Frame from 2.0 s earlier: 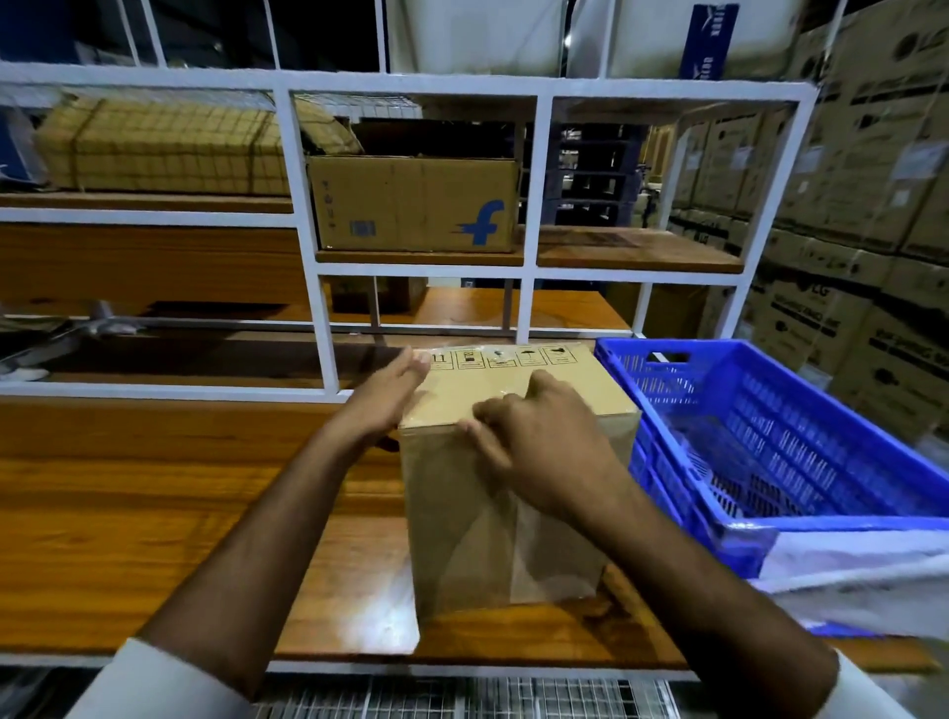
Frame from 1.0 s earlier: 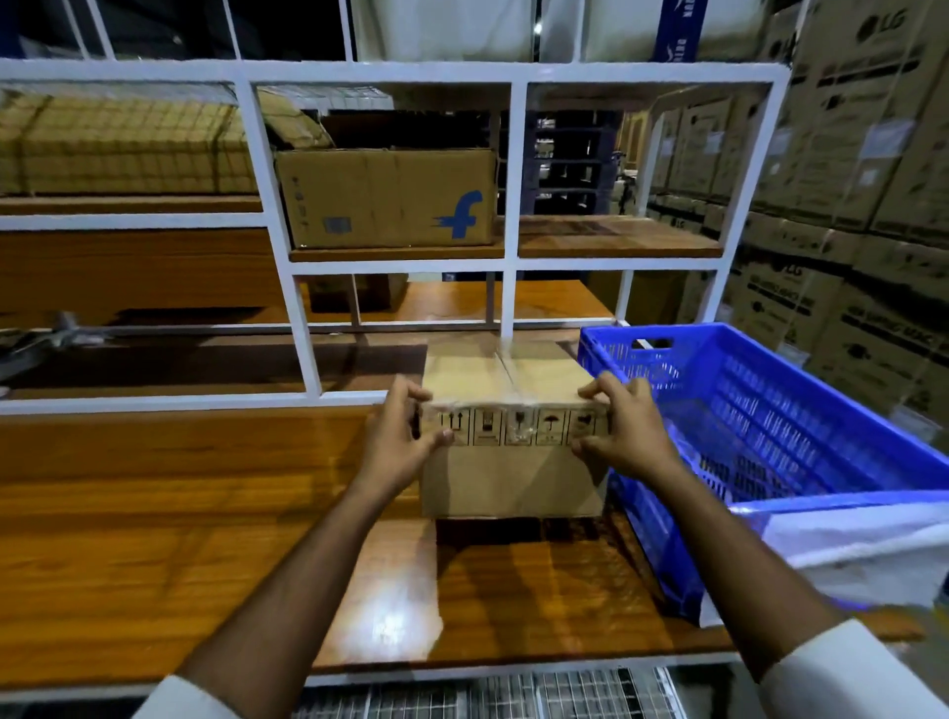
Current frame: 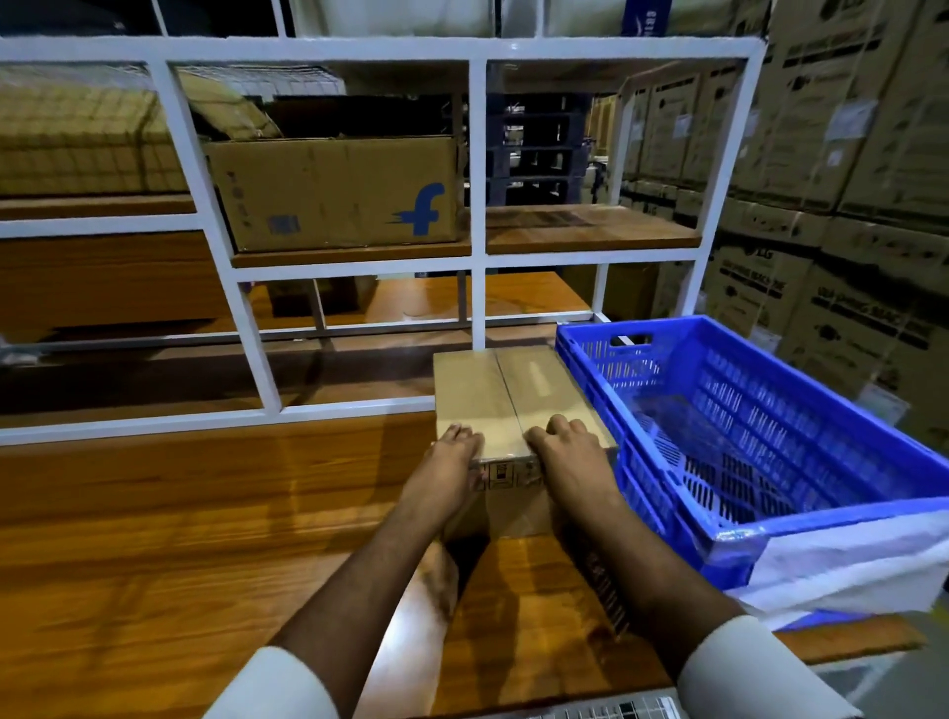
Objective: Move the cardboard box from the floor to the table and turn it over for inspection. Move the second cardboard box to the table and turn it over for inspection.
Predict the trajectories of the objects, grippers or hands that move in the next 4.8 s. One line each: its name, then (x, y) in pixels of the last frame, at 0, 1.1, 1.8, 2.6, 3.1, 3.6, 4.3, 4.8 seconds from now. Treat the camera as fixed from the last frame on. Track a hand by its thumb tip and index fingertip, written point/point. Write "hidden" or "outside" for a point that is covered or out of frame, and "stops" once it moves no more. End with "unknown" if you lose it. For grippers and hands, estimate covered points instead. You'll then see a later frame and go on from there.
brown cardboard box with clear tape: (512, 433) (521, 416) stops
torn PICO cardboard box with white tape: hidden outside outside outside outside (556, 699) (536, 630) (544, 644)
left hand: (482, 464)/(484, 428) (631, 616)/(646, 591) outside outside outside (434, 573)/(407, 547) (503, 489)/(502, 451) (476, 504)/(471, 468)
right hand: (546, 462)/(530, 431) (695, 678)/(701, 628) outside outside outside (622, 555)/(636, 567) (506, 491)/(505, 456) (548, 502)/(542, 463)

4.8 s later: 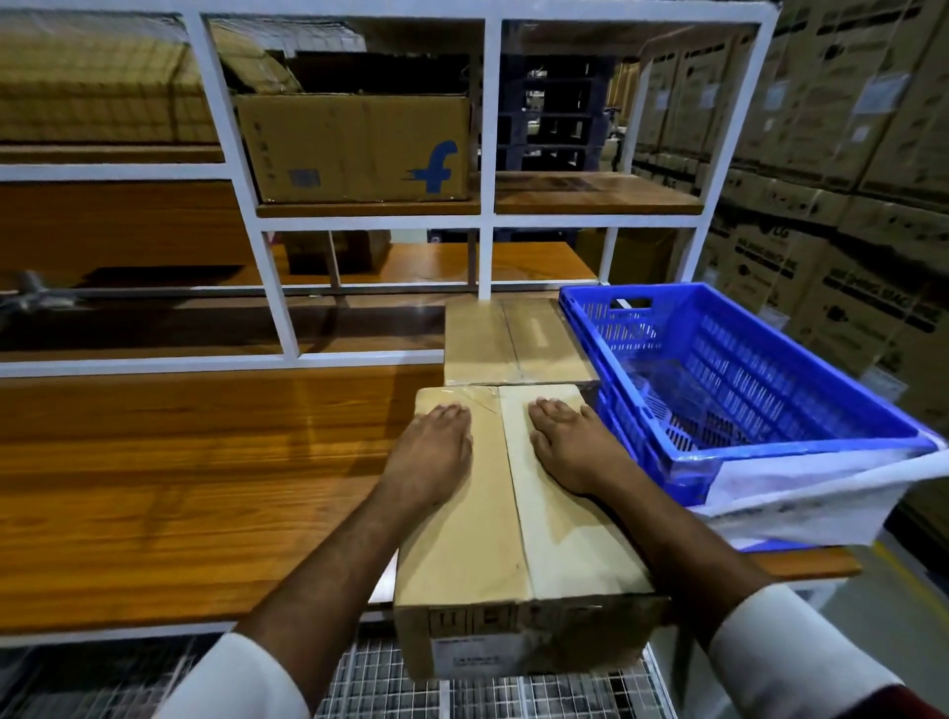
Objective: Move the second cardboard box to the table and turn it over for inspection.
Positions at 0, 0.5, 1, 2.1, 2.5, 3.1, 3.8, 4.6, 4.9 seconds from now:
torn PICO cardboard box with white tape: (519, 526) (521, 529) (518, 542) (516, 558) (515, 569) (533, 572) (481, 546) (445, 508) (445, 510)
left hand: (471, 428)/(469, 400) (505, 456)/(507, 424) (470, 467)/(468, 434) (515, 552)/(525, 507) (463, 558)/(464, 504) (455, 557)/(456, 510) (428, 467)/(454, 441) (436, 374)/(438, 349) (436, 374)/(436, 345)
right hand: (534, 431)/(533, 400) (516, 454)/(511, 425) (547, 467)/(543, 432) (537, 550)/(522, 503) (570, 577)/(553, 522) (581, 588)/(634, 528) (397, 569)/(422, 425) (435, 376)/(437, 350) (437, 376)/(438, 350)

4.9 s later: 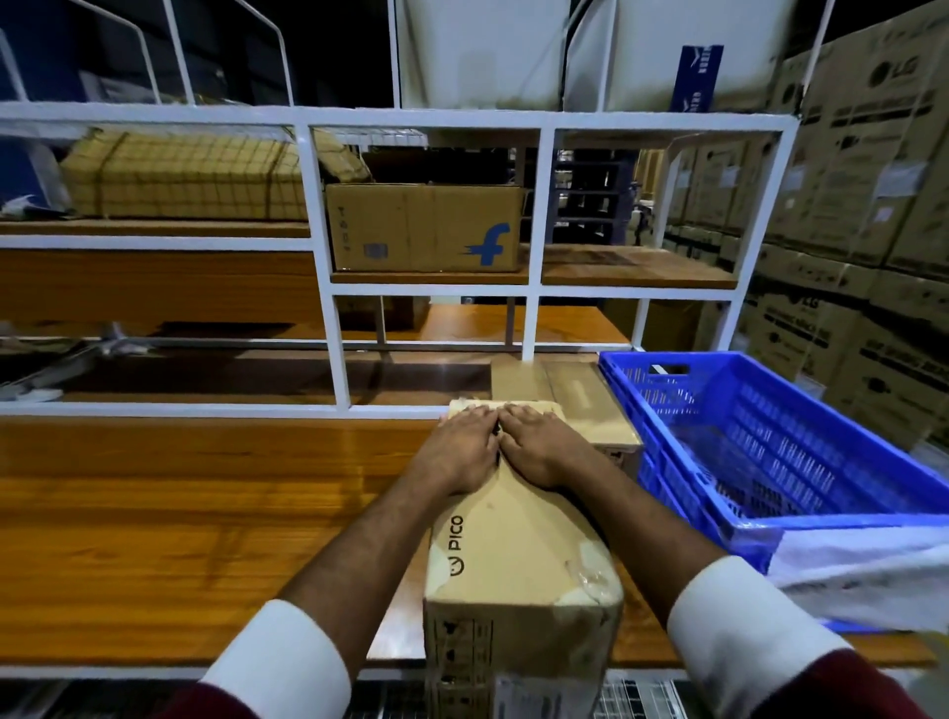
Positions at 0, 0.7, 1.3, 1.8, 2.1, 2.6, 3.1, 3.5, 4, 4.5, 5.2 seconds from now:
torn PICO cardboard box with white tape: (519, 560) (518, 567) (517, 574) (520, 579) (518, 582) (521, 586) (534, 584) (546, 567) (546, 583) stops
left hand: (500, 431)/(498, 404) (505, 466)/(506, 433) (491, 486)/(490, 450) (507, 516)/(504, 473) (494, 524)/(490, 477) (497, 564)/(495, 501) (485, 564)/(473, 501) (484, 533)/(464, 501) (438, 549)/(447, 508) (501, 492)/(491, 463) (502, 482)/(499, 453)
right hand: (500, 433)/(498, 408) (508, 465)/(503, 439) (531, 482)/(535, 445) (532, 509)/(524, 468) (545, 524)/(538, 477) (556, 571)/(540, 510) (557, 581)/(584, 514) (487, 646)/(523, 485) (448, 657)/(438, 556) (529, 510)/(536, 472) (556, 489)/(560, 458)

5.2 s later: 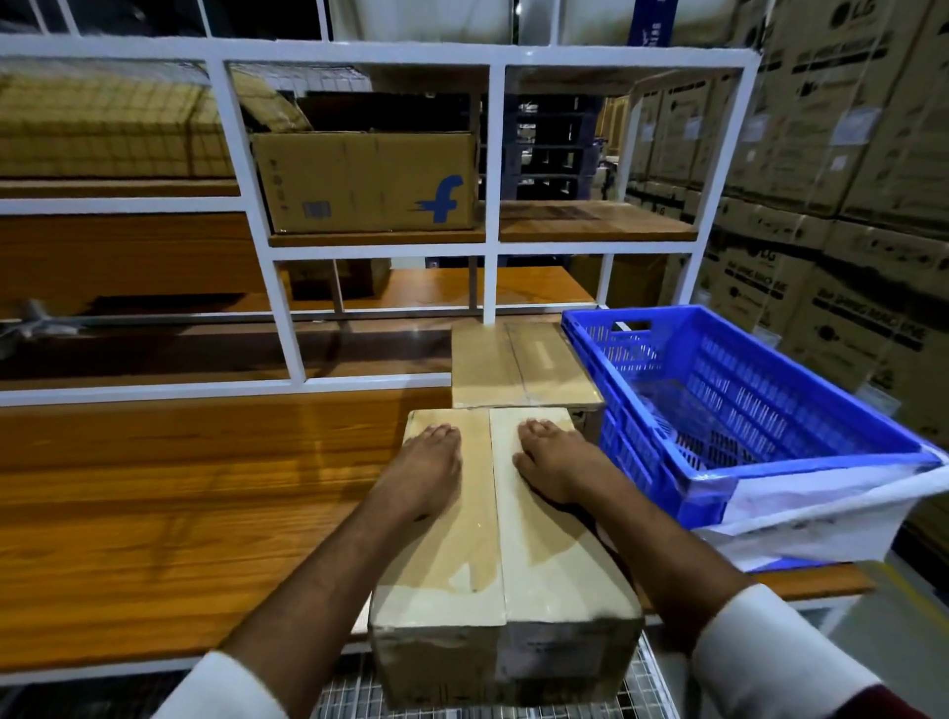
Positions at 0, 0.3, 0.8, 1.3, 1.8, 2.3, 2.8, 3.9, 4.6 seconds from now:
torn PICO cardboard box with white tape: (504, 551) (505, 551) (503, 555) (505, 561) (507, 560) (506, 559) (507, 561) (505, 537) (505, 529)
left hand: (460, 449)/(457, 419) (461, 450)/(458, 424) (485, 484)/(484, 448) (476, 512)/(478, 474) (459, 544)/(455, 496) (498, 598)/(503, 539) (428, 567)/(427, 519) (432, 456)/(438, 417) (482, 399)/(481, 373)
right hand: (517, 452)/(521, 420) (521, 453)/(522, 421) (505, 484)/(505, 447) (522, 504)/(519, 465) (546, 543)/(539, 496) (531, 596)/(513, 538) (581, 573)/(612, 514) (488, 479)/(504, 435) (486, 397)/(486, 372)

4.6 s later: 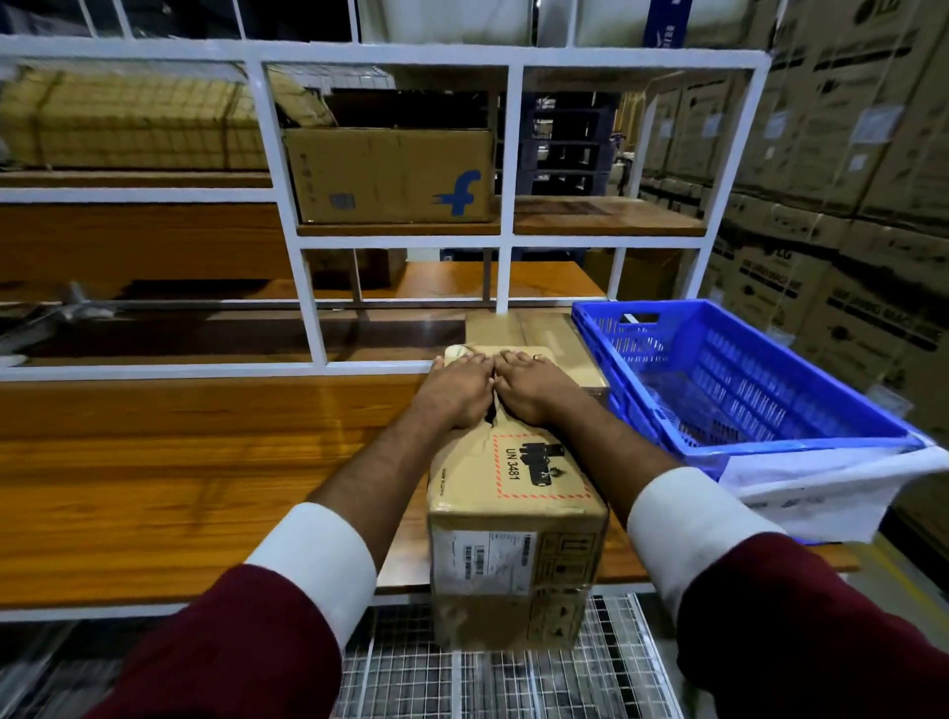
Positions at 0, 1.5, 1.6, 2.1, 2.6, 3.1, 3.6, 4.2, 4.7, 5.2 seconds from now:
torn PICO cardboard box with white tape: (512, 497) (521, 498) (522, 498) (519, 494) (509, 483) (524, 477) (533, 457) stops
left hand: (494, 378)/(494, 355) (481, 445)/(497, 409) (479, 445)/(489, 405) (466, 422)/(456, 370) (470, 370)/(480, 385) (485, 351)/(460, 339) (509, 395)/(479, 352) (517, 329)/(514, 312) (503, 337)/(496, 325) (518, 357)/(516, 346)
right hand: (497, 376)/(498, 354) (523, 457)/(503, 426) (523, 458)/(507, 425) (519, 438)/(559, 377) (504, 385)/(538, 373) (533, 387)/(572, 327) (561, 435)/(607, 369) (519, 328)/(513, 308) (534, 333)/(538, 314) (529, 358)/(517, 335)

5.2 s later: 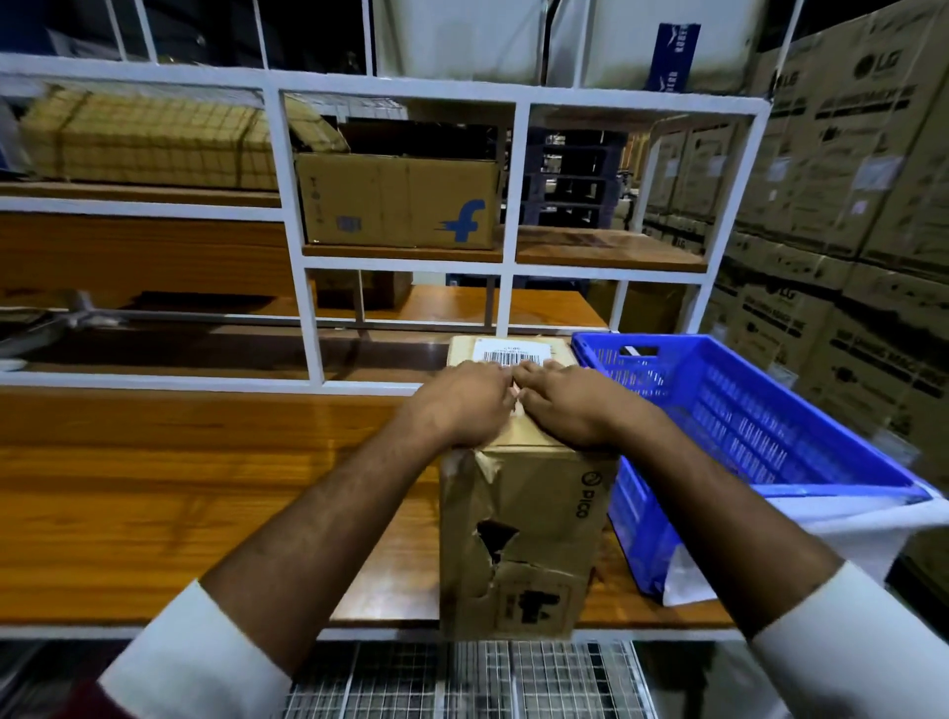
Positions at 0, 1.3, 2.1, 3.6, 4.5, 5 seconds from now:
torn PICO cardboard box with white tape: (522, 486) (522, 496) (523, 496) (462, 517) (483, 494) (472, 489)
left hand: (510, 385)/(510, 373) (483, 422)/(490, 391) (483, 468)/(491, 420) (579, 576)/(628, 535) (457, 476)/(425, 420) (459, 370)/(459, 358)
right hand: (521, 387)/(511, 363) (573, 424)/(562, 392) (580, 478)/(588, 420) (567, 606)/(572, 567) (515, 475)/(524, 401) (476, 375)/(480, 355)

